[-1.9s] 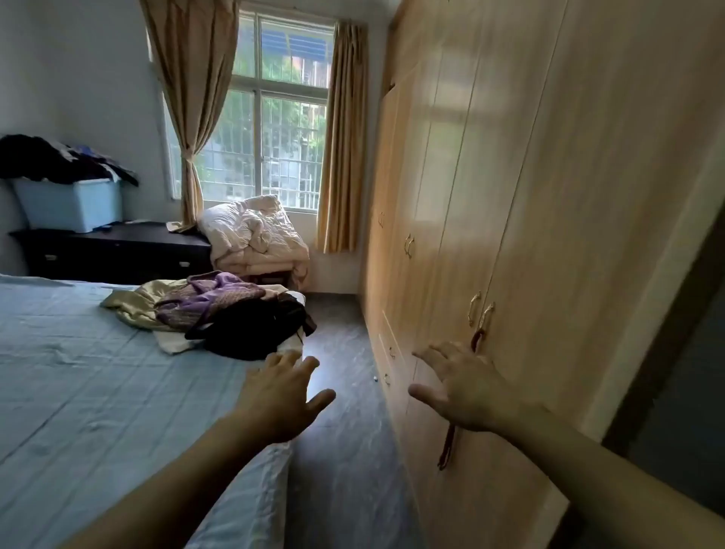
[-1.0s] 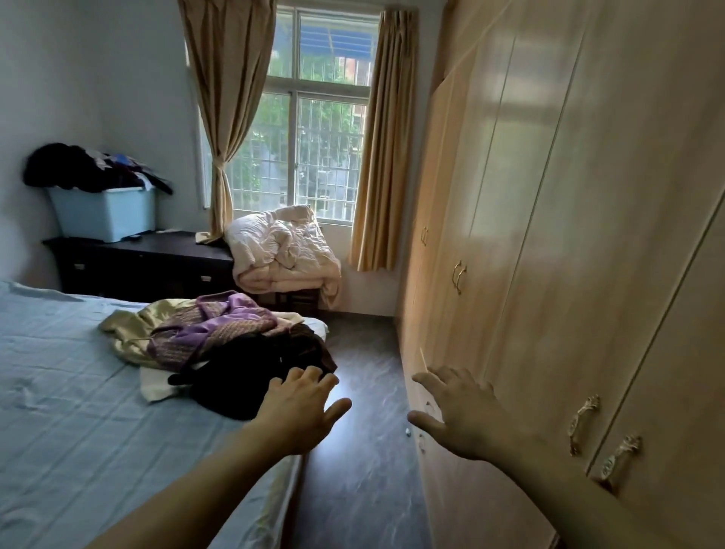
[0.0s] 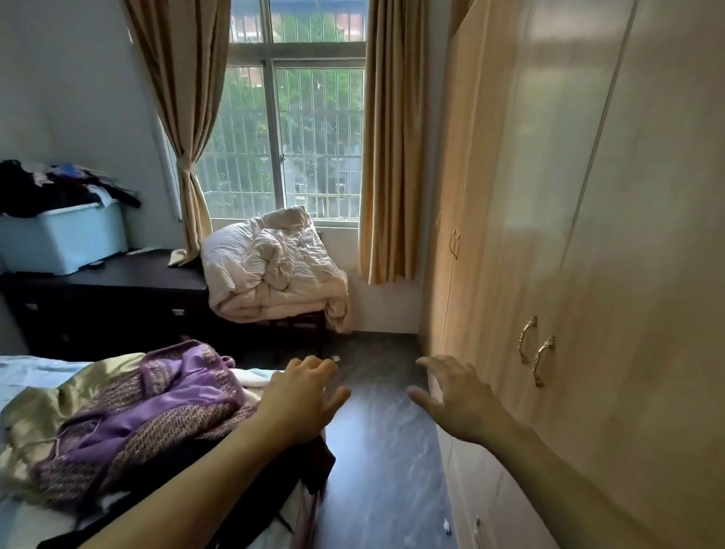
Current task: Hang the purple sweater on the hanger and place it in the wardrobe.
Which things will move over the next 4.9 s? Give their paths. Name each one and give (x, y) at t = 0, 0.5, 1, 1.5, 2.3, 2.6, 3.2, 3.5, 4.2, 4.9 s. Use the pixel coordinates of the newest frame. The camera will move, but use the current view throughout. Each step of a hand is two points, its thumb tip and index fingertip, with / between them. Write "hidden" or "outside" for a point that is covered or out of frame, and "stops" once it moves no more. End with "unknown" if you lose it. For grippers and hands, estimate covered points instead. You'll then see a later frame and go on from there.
left hand: (351, 387)/(339, 368) (344, 303)/(339, 292) (345, 275)/(339, 265) (328, 252)/(319, 250) (281, 243)/(269, 250) (259, 244)/(248, 248) (192, 258)/(183, 266) (166, 268)/(151, 284) (96, 320)/(93, 344) (61, 413)/(52, 430)
right hand: (408, 388)/(418, 357) (379, 302)/(388, 287) (369, 267)/(373, 258) (346, 244)/(343, 240) (290, 236)/(284, 238) (265, 235)/(257, 235) (198, 249)/(184, 249) (163, 264)/(146, 266) (86, 316)/(68, 329) (69, 388)/(56, 400)

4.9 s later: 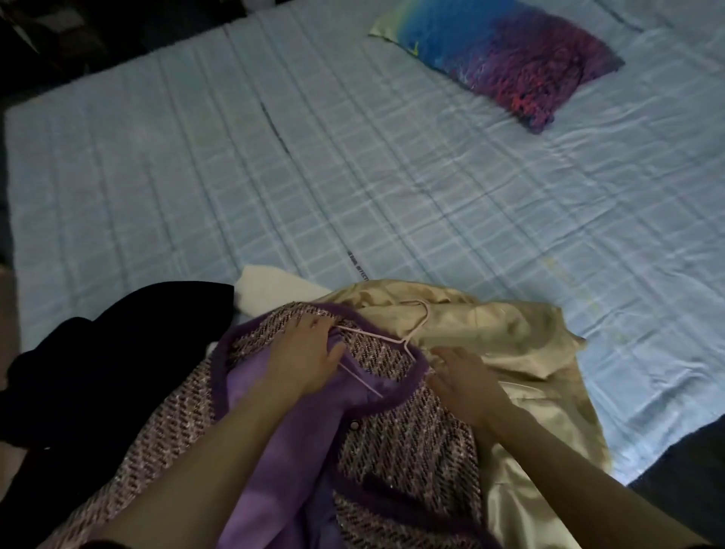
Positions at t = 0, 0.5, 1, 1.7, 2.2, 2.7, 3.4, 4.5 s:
purple tweed sweater: (323, 441) (323, 441) (323, 441) (323, 441) (323, 441) (400, 412) outside hidden
pink wire hanger: (402, 341) (402, 341) (402, 341) (402, 341) (402, 341) (503, 266) hidden hidden
left hand: (342, 343)/(330, 326) (325, 327)/(326, 308) (341, 365)/(343, 362) (339, 357)/(348, 342) (365, 350)/(369, 331) (459, 351)/(463, 306) unknown
right hand: (428, 377)/(429, 355) (416, 377)/(417, 360) (422, 380)/(420, 365) (423, 390)/(421, 369) (458, 413)/(457, 390) (646, 413)/(692, 395) unknown

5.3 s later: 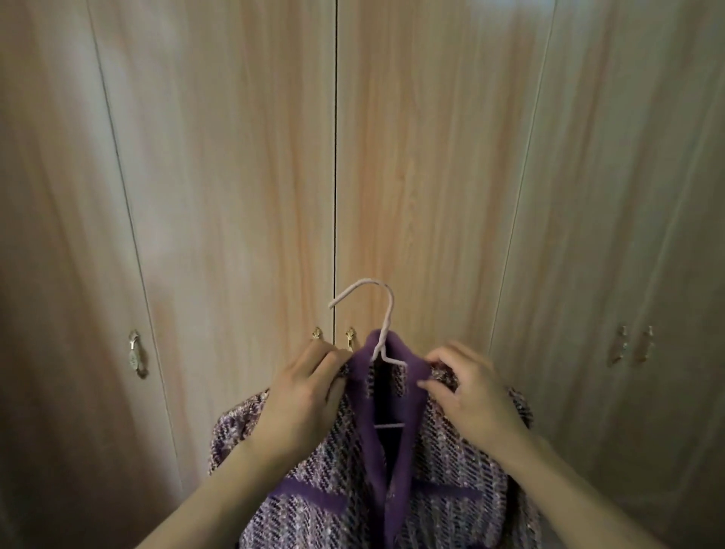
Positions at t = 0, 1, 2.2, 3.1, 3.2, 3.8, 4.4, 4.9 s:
purple tweed sweater: (379, 464) (366, 449) (348, 503) outside outside outside outside (258, 542)
pink wire hanger: (381, 346) (355, 347) (345, 397) (134, 486) (112, 488) (99, 472) (177, 455) (232, 427)
left wooden wardrobe door: (232, 226) (232, 226) (228, 260) (43, 249) (9, 252) (22, 257) stops
left hand: (342, 370)/(351, 352) (309, 357)/(327, 345) (314, 389)/(272, 359) outside outside outside outside/(62, 517) (154, 480)/(167, 455)
right hand: (417, 384)/(422, 371) (384, 367)/(386, 355) (379, 418)/(379, 404) (197, 508)/(191, 493) (178, 508)/(173, 491) (170, 483)/(166, 470) (230, 475)/(235, 464) (266, 448)/(285, 434)

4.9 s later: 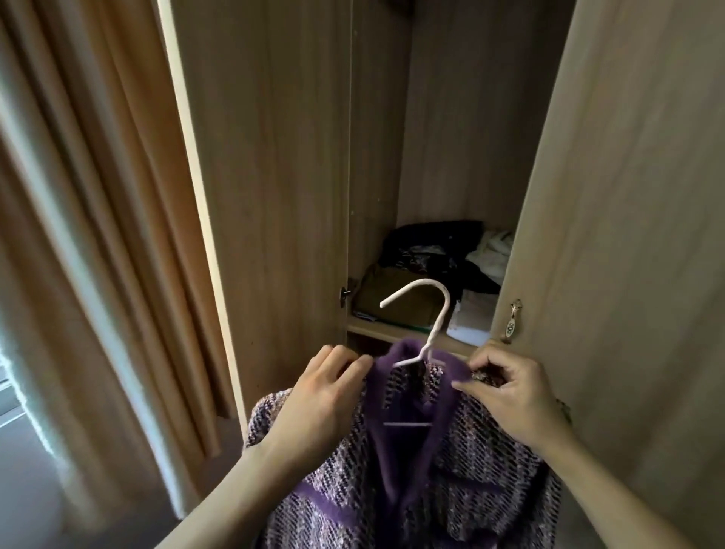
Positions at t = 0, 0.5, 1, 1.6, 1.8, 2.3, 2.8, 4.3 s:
purple tweed sweater: (408, 458) (439, 457) (482, 381) (468, 344) (455, 340) (446, 354) (524, 418) outside
pink wire hanger: (425, 352) (443, 333) (469, 305) (460, 285) (458, 280) (471, 298) (563, 352) outside
right wooden wardrobe door: (623, 249) (623, 249) (712, 195) (659, 196) (654, 199) (674, 214) outside outside
left hand: (361, 372)/(371, 358) (384, 356)/(389, 350) (427, 322)/(425, 320) (421, 296)/(420, 294) (415, 290)/(416, 287) (423, 300)/(426, 296) (498, 330)/(501, 327) (702, 422)/(685, 405)
right hand: (449, 381)/(467, 375) (493, 380)/(503, 359) (523, 304)/(522, 277) (498, 288)/(498, 262) (506, 290)/(499, 266) (543, 325)/(522, 291) (625, 388)/(595, 354) outside

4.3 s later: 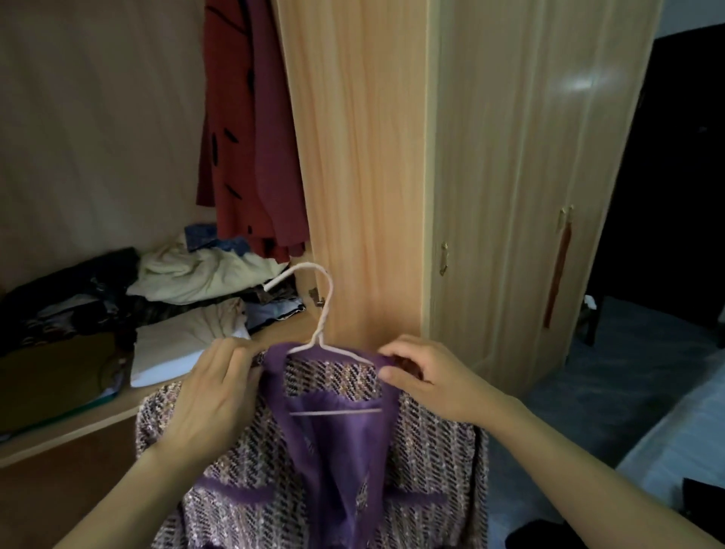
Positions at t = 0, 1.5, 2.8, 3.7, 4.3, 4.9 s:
purple tweed sweater: (328, 458) outside (9, 532) outside outside outside
pink wire hanger: (317, 340) outside outside outside outside outside
left hand: (256, 361)/(252, 353) outside outside outside outside outside
right hand: (378, 367)/(372, 360) outside (82, 388)/(98, 370) (71, 183)/(57, 162) outside outside

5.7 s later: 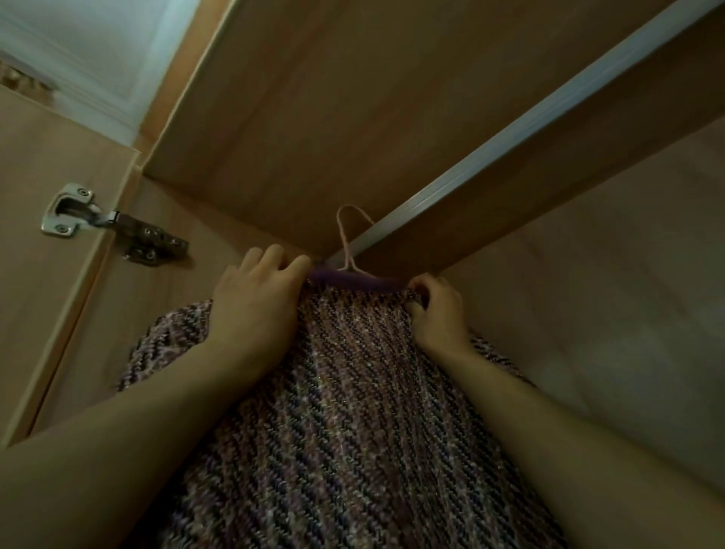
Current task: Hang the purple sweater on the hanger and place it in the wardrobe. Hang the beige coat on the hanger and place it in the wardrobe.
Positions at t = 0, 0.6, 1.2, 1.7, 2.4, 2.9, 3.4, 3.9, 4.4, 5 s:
purple tweed sweater: (351, 419) outside outside outside outside outside hidden hidden hidden hidden
pink wire hanger: (348, 260) (345, 303) (345, 303) (345, 303) (345, 303) hidden hidden hidden hidden hidden
left hand: (290, 289)/(295, 278) (347, 522)/(334, 404) outside outside unknown
right hand: (409, 304)/(403, 292) (372, 446)/(402, 382) outside/(401, 515) outside unknown

